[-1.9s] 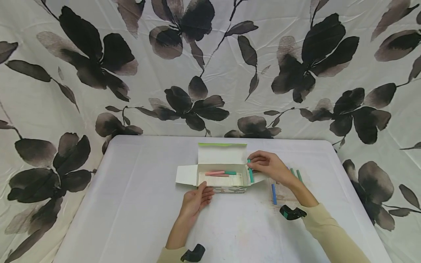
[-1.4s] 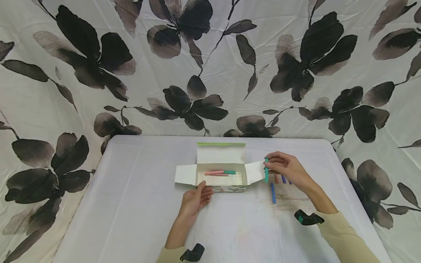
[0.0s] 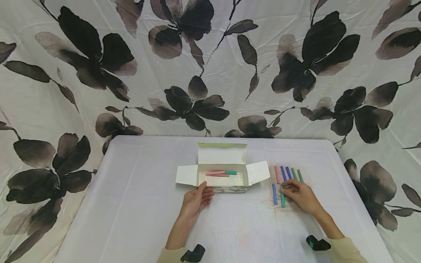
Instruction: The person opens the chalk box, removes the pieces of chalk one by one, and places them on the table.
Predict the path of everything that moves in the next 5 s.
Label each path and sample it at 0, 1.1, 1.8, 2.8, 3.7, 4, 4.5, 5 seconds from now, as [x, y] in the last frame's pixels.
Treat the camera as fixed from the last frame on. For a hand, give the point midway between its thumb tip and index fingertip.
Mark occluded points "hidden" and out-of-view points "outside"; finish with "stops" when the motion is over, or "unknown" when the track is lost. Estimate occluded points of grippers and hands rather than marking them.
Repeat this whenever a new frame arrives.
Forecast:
right hand: [274, 187] [270, 160] [244, 155] [215, 169] [208, 175] [205, 176] [207, 179] [214, 171]

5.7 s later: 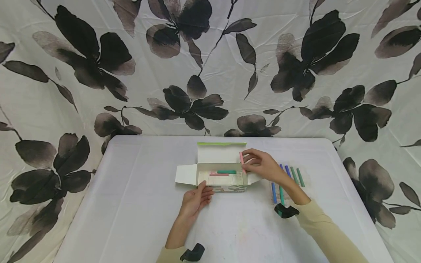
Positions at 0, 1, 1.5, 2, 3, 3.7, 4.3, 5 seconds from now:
light pink chalk stick: [243, 164] [273, 164] [284, 175] [287, 191] stops
right hand: [235, 160] [266, 160] [277, 172] [280, 188] [281, 176] [267, 159] [243, 158] [221, 168]

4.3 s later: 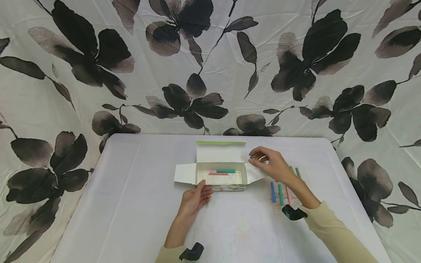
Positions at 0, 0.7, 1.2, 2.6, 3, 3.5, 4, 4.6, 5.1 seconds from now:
darker pink chalk stick: [218, 174] [218, 174] [218, 174] hidden hidden [219, 170] [236, 168] [255, 164] [272, 167]
right hand: [243, 158] [220, 167] [210, 173] [205, 175] [205, 175] [208, 169] [225, 160] [249, 155] [267, 157]

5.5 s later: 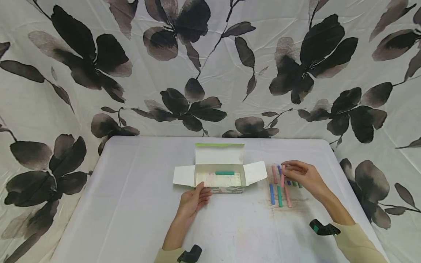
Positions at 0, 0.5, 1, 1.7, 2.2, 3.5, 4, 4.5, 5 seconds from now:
darker pink chalk stick: [283, 178] [292, 189] [294, 198] [289, 199] stops
teal chalk stick: [225, 173] [225, 173] [225, 173] [225, 173] [225, 173] [225, 173] [225, 173] [225, 173] [218, 178]
right hand: [276, 167] [285, 179] [285, 188] [284, 177] [277, 165] [228, 162] [217, 174] [216, 177] [217, 178]

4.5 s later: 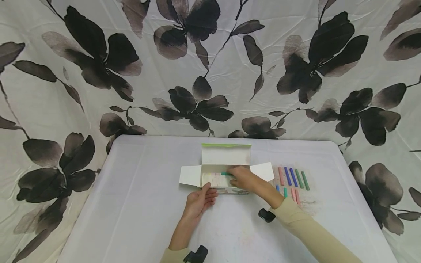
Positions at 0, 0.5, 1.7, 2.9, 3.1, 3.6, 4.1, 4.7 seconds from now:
teal chalk stick: [227, 174] [226, 176] [228, 177] [257, 165] [263, 165] [279, 170] [293, 180] [304, 196]
right hand: [222, 177] [223, 178] [221, 176] [249, 158] [256, 158] [272, 163] [286, 173] [297, 187]

